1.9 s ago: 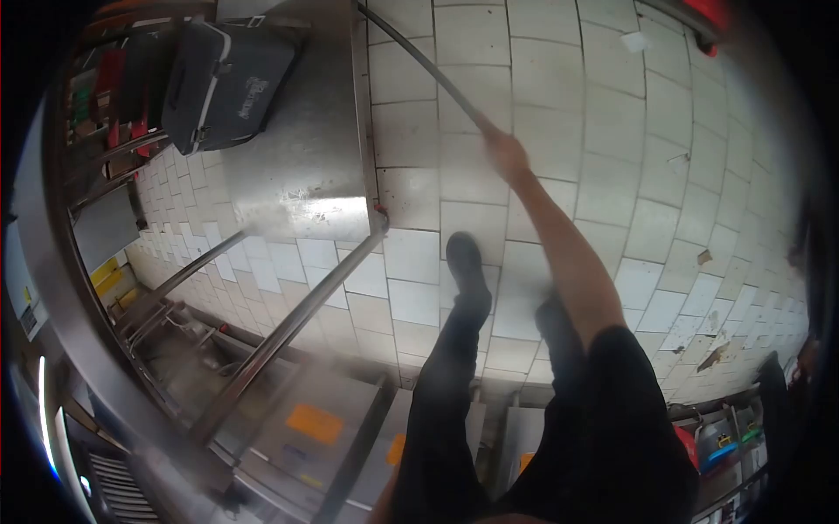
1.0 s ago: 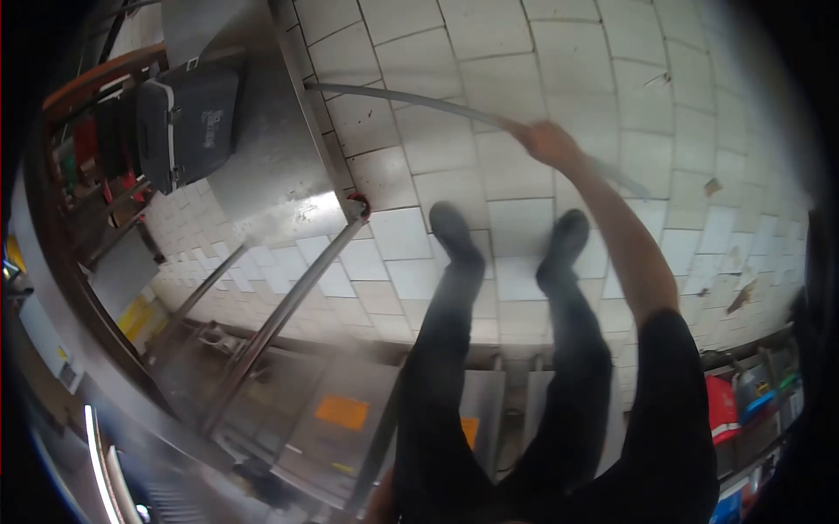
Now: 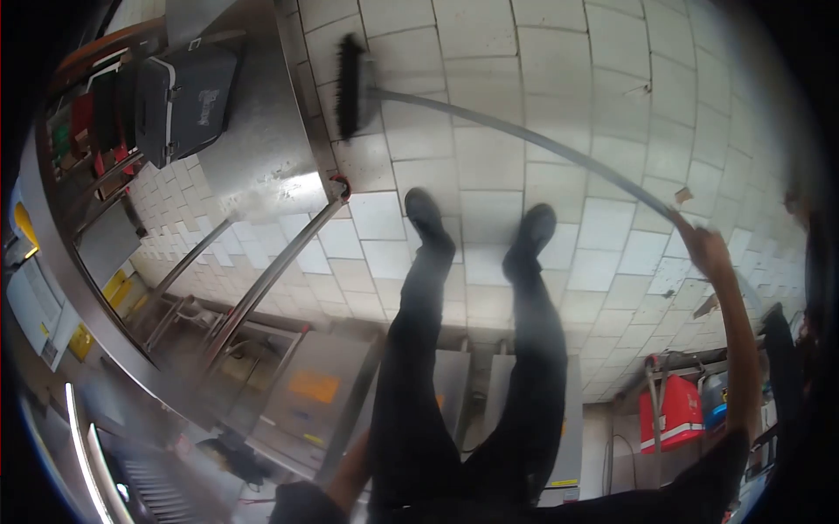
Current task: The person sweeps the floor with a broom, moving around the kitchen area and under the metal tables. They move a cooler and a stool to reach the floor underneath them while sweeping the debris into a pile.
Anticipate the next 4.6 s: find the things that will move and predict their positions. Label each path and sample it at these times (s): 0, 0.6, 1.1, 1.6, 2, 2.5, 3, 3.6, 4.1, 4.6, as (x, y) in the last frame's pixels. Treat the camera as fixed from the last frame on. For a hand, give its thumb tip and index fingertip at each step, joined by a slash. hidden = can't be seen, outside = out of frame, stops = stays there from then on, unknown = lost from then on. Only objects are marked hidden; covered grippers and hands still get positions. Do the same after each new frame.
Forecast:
long-handled broom: (518, 131) (416, 153) (576, 162) (593, 265) (680, 409) (544, 367) (690, 444) (459, 200) (736, 382) (519, 47)
left hand: (397, 423)/(402, 418) (407, 425)/(413, 420) (435, 405)/(442, 399) (417, 395)/(425, 389) (390, 385)/(399, 381) (347, 412)/(357, 400) (393, 409)/(397, 402) (311, 373)/(325, 362) (343, 353)/(358, 347) (328, 371)/(343, 357)
right hand: (693, 236)/(675, 208) (530, 149)/(498, 140) (767, 288)/(756, 258) (700, 374)/(694, 344) (684, 523)/(694, 508) (593, 415)/(587, 396) (681, 507)/(690, 492) (572, 289)/(549, 246) (720, 494)/(734, 468) (632, 146)/(601, 92)

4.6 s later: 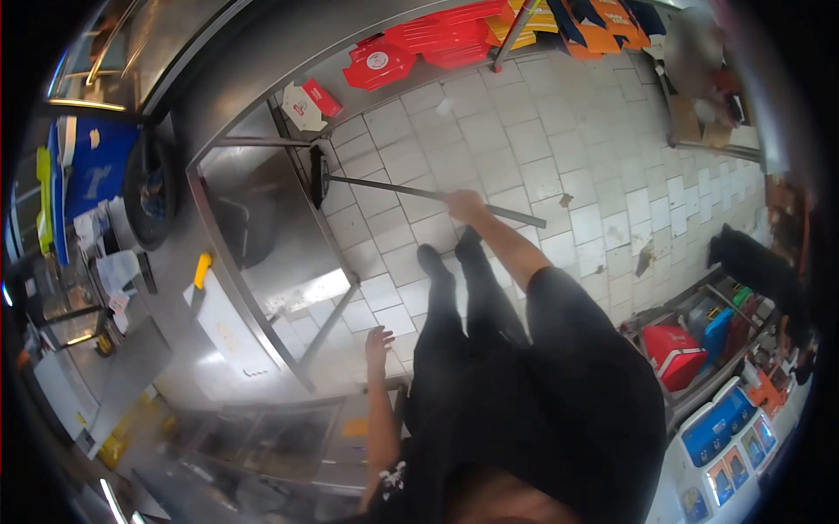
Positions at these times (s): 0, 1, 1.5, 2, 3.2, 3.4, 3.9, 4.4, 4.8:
long-handled broom: (413, 191) (497, 164) (497, 155) (539, 188) (499, 179) (458, 144) (519, 187) (548, 201) (628, 213)
left hand: (379, 329)/(384, 327) (405, 311)/(410, 310) (406, 323)/(408, 323) (408, 274)/(397, 264) (387, 256)/(383, 245) (390, 249)/(382, 238) (392, 250)/(389, 243) (405, 258)/(405, 253) (420, 267)/(418, 262)
right hand: (458, 204)/(443, 192) (567, 188)/(551, 176) (565, 198)/(556, 182) (614, 266)/(608, 244) (550, 249)/(543, 233) (471, 170)/(469, 159) (544, 268)/(544, 254) (587, 271)/(582, 252) (681, 276)/(675, 258)

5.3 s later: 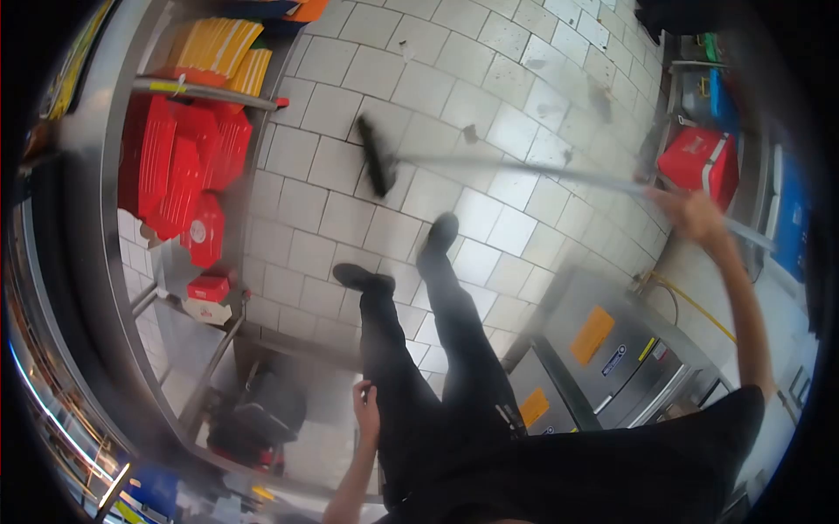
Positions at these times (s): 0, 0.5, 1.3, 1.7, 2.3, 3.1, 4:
long-handled broom: (537, 169) (590, 160) (507, 93) (574, 70) (442, 49) (472, 21) (588, 11)
left hand: (373, 389)/(370, 383) (404, 381)/(401, 377) (452, 324)/(446, 317) (401, 291)/(404, 289) (397, 255)/(398, 253) (451, 219)/(443, 218) (454, 216)/(448, 215)
right hand: (678, 211)/(657, 190) (682, 172)/(665, 160) (595, 115)/(580, 102) (688, 107)/(673, 94) (556, 74)/(541, 62) (584, 32)/(567, 19) (708, 54)/(692, 37)

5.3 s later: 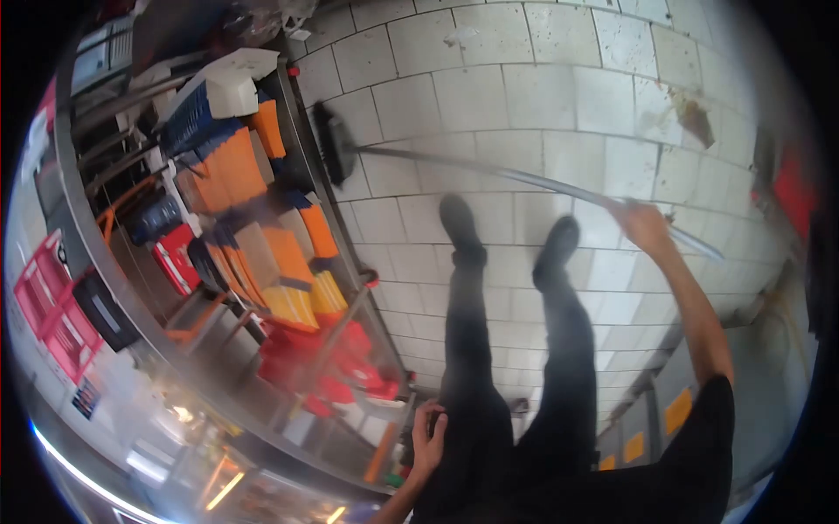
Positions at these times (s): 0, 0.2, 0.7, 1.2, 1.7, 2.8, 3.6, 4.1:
long-handled broom: (498, 170) (409, 166) (421, 165) (526, 187) (513, 148) (373, 45) (548, 93) (417, 59)
left hand: (444, 416)/(443, 410) (403, 403)/(403, 395) (367, 380)/(368, 376) (371, 384)/(372, 381) (373, 388)/(375, 385) (330, 351)/(336, 351) (333, 356)/(339, 357) (332, 360)/(338, 361)
right hand: (626, 215)/(603, 194) (456, 175)/(440, 167) (512, 223)/(501, 205) (657, 337)/(657, 314) (632, 265)/(632, 237) (412, 60)/(402, 50) (698, 251)/(689, 213) (483, 120)/(468, 92)

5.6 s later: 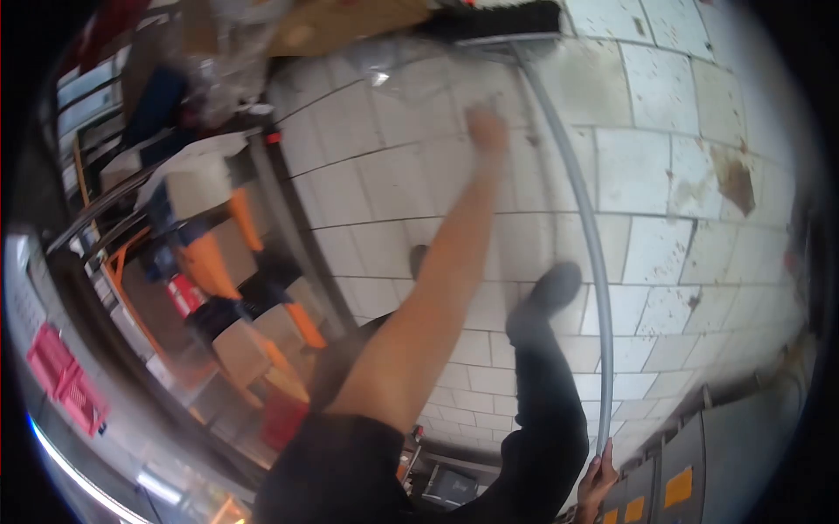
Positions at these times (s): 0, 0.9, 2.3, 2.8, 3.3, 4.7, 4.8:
long-handled broom: (586, 216) (565, 269) (412, 148) (464, 249) (650, 241) hidden hidden
right hand: (600, 457)/(611, 439) (563, 515)/(583, 499) (520, 341)/(519, 308) (582, 474)/(585, 452) unknown

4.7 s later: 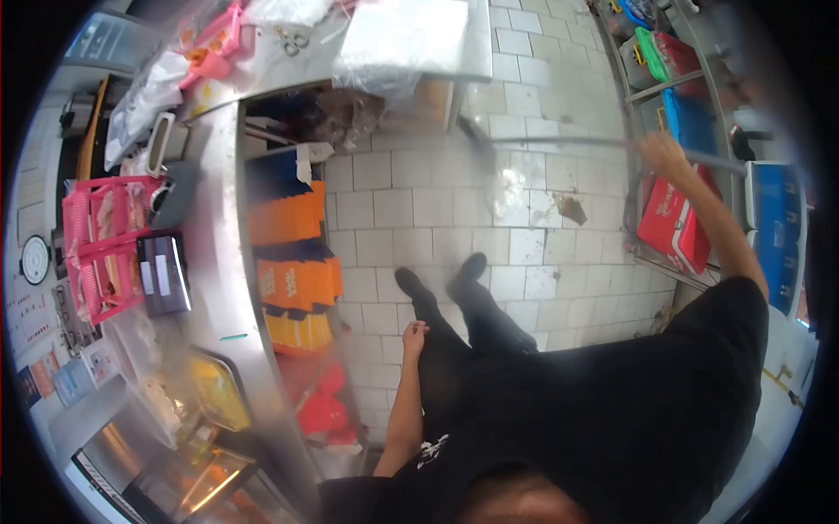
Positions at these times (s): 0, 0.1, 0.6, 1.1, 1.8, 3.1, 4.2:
long-handled broom: (583, 140) (582, 161) (471, 227) (621, 143) (482, 321) (536, 288) (557, 171)
left hand: (422, 324)/(424, 325) (415, 321)/(418, 321) (401, 345)/(403, 345) (392, 312)/(393, 312) (494, 165)/(491, 166) (478, 159)/(473, 158) (462, 170)/(453, 173)
right hand: (649, 151)/(625, 140) (653, 179)/(633, 168) (513, 219)/(506, 218) (658, 167)/(643, 156) (432, 375)/(436, 380) (509, 350)/(499, 355) (550, 188)/(541, 191)

